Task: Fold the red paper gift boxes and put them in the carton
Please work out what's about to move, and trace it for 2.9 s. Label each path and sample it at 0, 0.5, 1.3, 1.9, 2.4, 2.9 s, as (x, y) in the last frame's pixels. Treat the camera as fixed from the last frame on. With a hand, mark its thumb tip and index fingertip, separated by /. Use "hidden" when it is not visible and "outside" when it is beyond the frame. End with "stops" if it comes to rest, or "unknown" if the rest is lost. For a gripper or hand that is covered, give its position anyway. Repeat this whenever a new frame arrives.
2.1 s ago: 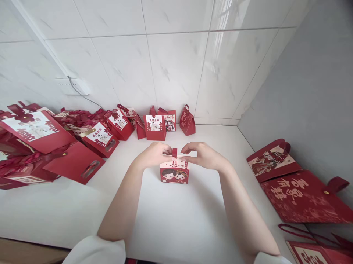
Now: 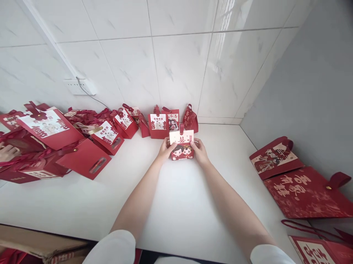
red gift box with cartoon couple: (181, 146) (177, 141) (183, 154) (184, 154) (183, 151) (184, 149)
left hand: (177, 143)/(174, 139) (170, 140)/(169, 138) (175, 158)/(177, 156) (173, 157)/(177, 157) stops
right hand: (192, 140)/(193, 139) (191, 143)/(194, 142) (196, 155)/(193, 159) (197, 155)/(190, 158) (194, 155)/(189, 156) (194, 153)/(189, 161)

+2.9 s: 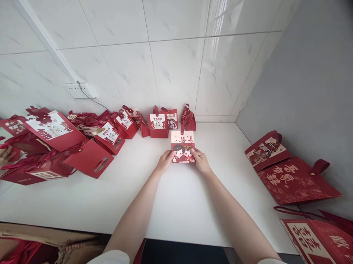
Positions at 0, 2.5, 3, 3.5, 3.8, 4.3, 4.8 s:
right hand: (192, 150)/(188, 158) (191, 151)/(190, 151) (191, 151)/(190, 151) (191, 151)/(190, 151) (192, 151)/(191, 149) (189, 154)/(188, 148) (190, 153)/(187, 151)

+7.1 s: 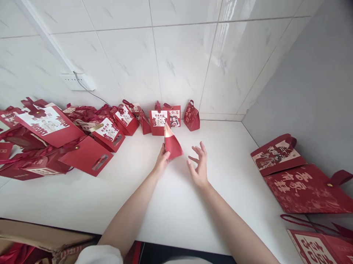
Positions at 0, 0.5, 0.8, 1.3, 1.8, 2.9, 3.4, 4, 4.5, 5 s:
red gift box with cartoon couple: (172, 143) (150, 138) (161, 139) (182, 142) (182, 144) (181, 147) (186, 144) (181, 148) stops
left hand: (166, 149)/(170, 143) (141, 147)/(158, 140) (150, 146)/(170, 144) (168, 149)/(172, 143) (171, 151)/(175, 146) unknown
right hand: (188, 162)/(195, 147) (198, 152)/(197, 148) (198, 151)/(195, 150) (188, 157)/(189, 144) (194, 155)/(191, 147) (185, 164)/(193, 147) (192, 158)/(190, 146) (184, 166)/(190, 146) stops

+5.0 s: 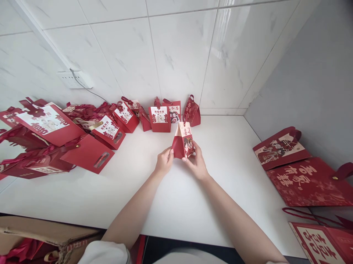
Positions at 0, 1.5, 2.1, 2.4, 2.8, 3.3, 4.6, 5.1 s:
red gift box with cartoon couple: (183, 142) (186, 139) (195, 140) (199, 139) (198, 138) (189, 136) (184, 139) (189, 138)
left hand: (173, 151)/(176, 155) (176, 154)/(174, 141) (177, 154)/(177, 143) (179, 156)/(182, 149) (179, 156)/(182, 152) (178, 154)/(183, 149) (176, 152)/(179, 147) (171, 151)/(170, 147)
right hand: (183, 159)/(193, 141) (196, 148)/(189, 142) (211, 143)/(190, 141) (216, 144)/(193, 140) (216, 144)/(194, 141) (209, 143)/(193, 140) (197, 148)/(199, 149) (200, 143)/(196, 142)

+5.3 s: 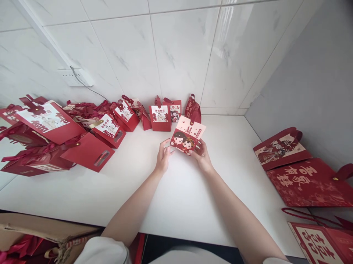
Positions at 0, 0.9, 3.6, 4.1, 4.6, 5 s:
red gift box with cartoon couple: (187, 136) (177, 142) hidden hidden hidden hidden
left hand: (169, 148)/(170, 140) (164, 144)/(163, 145) unknown
right hand: (190, 151)/(196, 138) (188, 151)/(189, 147) (189, 165)/(189, 163) (188, 163)/(188, 162) (186, 161)/(184, 162) (185, 158)/(183, 159)

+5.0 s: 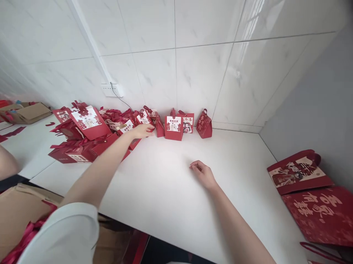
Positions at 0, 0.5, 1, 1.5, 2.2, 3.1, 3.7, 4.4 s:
red gift box with white floral panel: (174, 128) (183, 130) (195, 155) (195, 154) (198, 154) (193, 153) (197, 152) (202, 149)
left hand: (156, 135)/(155, 128) (179, 137)/(175, 130) (182, 152)/(184, 152) (183, 154)/(188, 155) (184, 153)/(188, 152) (190, 157)/(192, 148) (190, 157)/(190, 146) (196, 163)/(188, 147)
right hand: (194, 166)/(192, 167) (197, 161)/(196, 160) (206, 155)/(202, 149) (205, 159)/(205, 164) (210, 160)/(206, 152) (198, 165)/(203, 152) (195, 165)/(209, 150) (196, 163)/(214, 150)

